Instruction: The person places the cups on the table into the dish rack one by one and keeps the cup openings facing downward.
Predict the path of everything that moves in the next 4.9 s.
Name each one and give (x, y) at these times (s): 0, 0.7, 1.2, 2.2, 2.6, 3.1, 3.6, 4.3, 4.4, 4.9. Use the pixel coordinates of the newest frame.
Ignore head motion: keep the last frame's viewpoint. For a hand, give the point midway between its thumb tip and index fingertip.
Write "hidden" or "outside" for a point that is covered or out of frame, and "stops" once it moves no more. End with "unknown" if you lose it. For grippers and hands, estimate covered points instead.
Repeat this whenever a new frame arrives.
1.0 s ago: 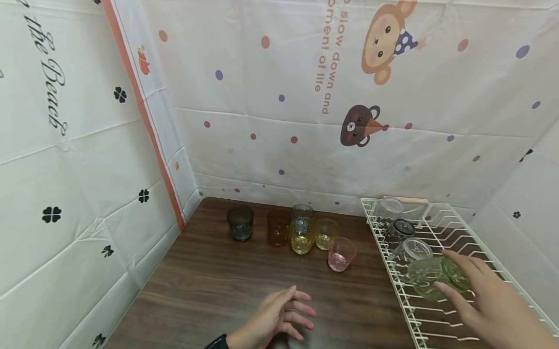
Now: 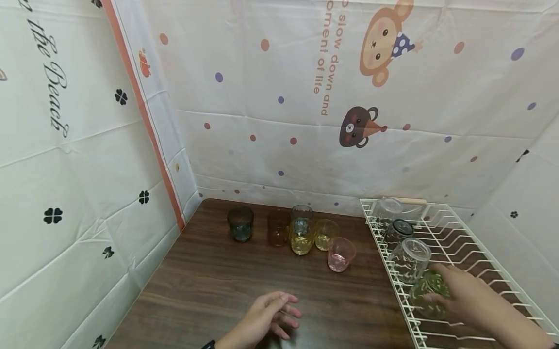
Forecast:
left hand: (295, 302) (293, 306) (294, 308) (292, 310) (294, 310) (294, 310) (293, 311) (296, 305) (299, 300) (323, 275)
right hand: (430, 285) (426, 286) (424, 283) (424, 284) (424, 283) (424, 284) (425, 285) (427, 279) (424, 276) (392, 292)

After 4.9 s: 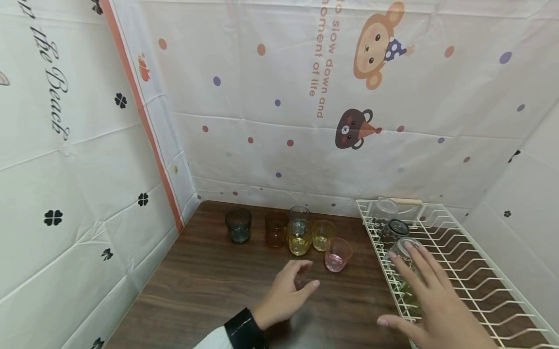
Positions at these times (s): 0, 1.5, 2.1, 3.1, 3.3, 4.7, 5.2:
pink glass cup: (337, 254) (341, 253) (337, 256) (334, 279) (336, 287) (414, 282) (448, 300)
left hand: (319, 275) (355, 258) (351, 261) (332, 267) (332, 274) (339, 299) (333, 306)
right hand: (386, 290) (345, 328) (346, 326) (345, 294) (345, 292) (414, 284) (446, 293)

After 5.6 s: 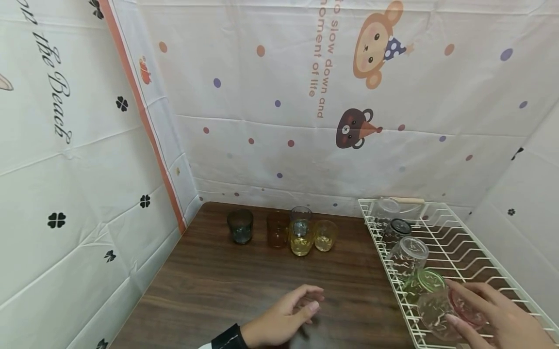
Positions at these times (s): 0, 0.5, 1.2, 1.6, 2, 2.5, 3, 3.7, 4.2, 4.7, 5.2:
pink glass cup: (452, 311) (446, 317) (443, 322) (441, 323) (439, 323) (439, 323) (440, 323) (448, 325) stops
left hand: (324, 302) (318, 293) (316, 288) (316, 291) (314, 293) (313, 295) (315, 294) (321, 276) (320, 246) (318, 228) (318, 230)
right hand: (449, 303) (443, 310) (441, 317) (436, 320) (436, 320) (436, 321) (437, 321) (454, 303) (434, 296) (395, 291) (371, 286)

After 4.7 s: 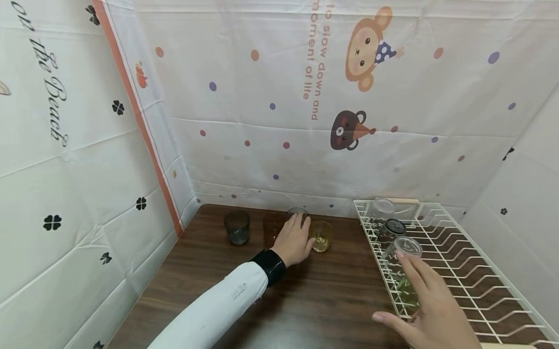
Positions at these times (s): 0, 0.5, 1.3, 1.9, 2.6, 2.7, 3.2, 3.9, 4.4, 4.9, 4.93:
tall yellow glass cup: hidden hidden (300, 238) (300, 236) (313, 264) (314, 265) (314, 271) (311, 280) stops
left hand: (313, 229) (314, 231) (313, 231) (314, 233) (312, 244) (311, 245) (308, 254) (311, 267) (314, 269) (318, 271) (318, 271)
right hand: (388, 289) (365, 284) (352, 286) (357, 287) (358, 285) (358, 285) (355, 285) (345, 286) (344, 286) (333, 283) (332, 282)

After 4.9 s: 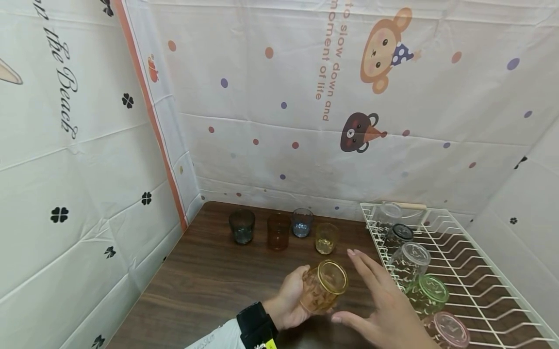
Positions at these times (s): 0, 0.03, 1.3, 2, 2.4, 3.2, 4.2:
tall yellow glass cup: (323, 287) (323, 287) (326, 294) (328, 295) (330, 295) (376, 263) (448, 227)
left hand: (325, 274) (325, 274) (333, 280) (336, 279) (333, 278) (313, 274) (272, 278)
right hand: (342, 287) (341, 287) (328, 290) (328, 290) (331, 291) (388, 263) (460, 219)

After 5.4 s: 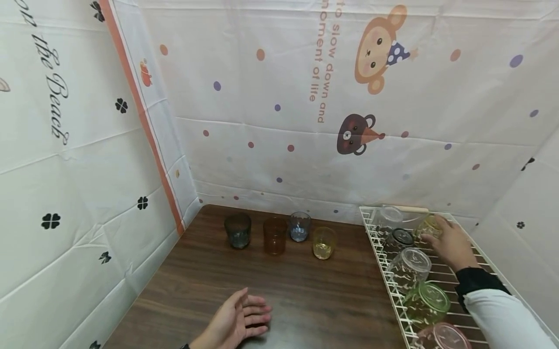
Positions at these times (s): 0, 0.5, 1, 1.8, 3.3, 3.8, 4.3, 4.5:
right hand: (437, 227) (436, 223) (435, 223) (436, 223) (453, 198) (440, 212) (408, 254) (389, 274)

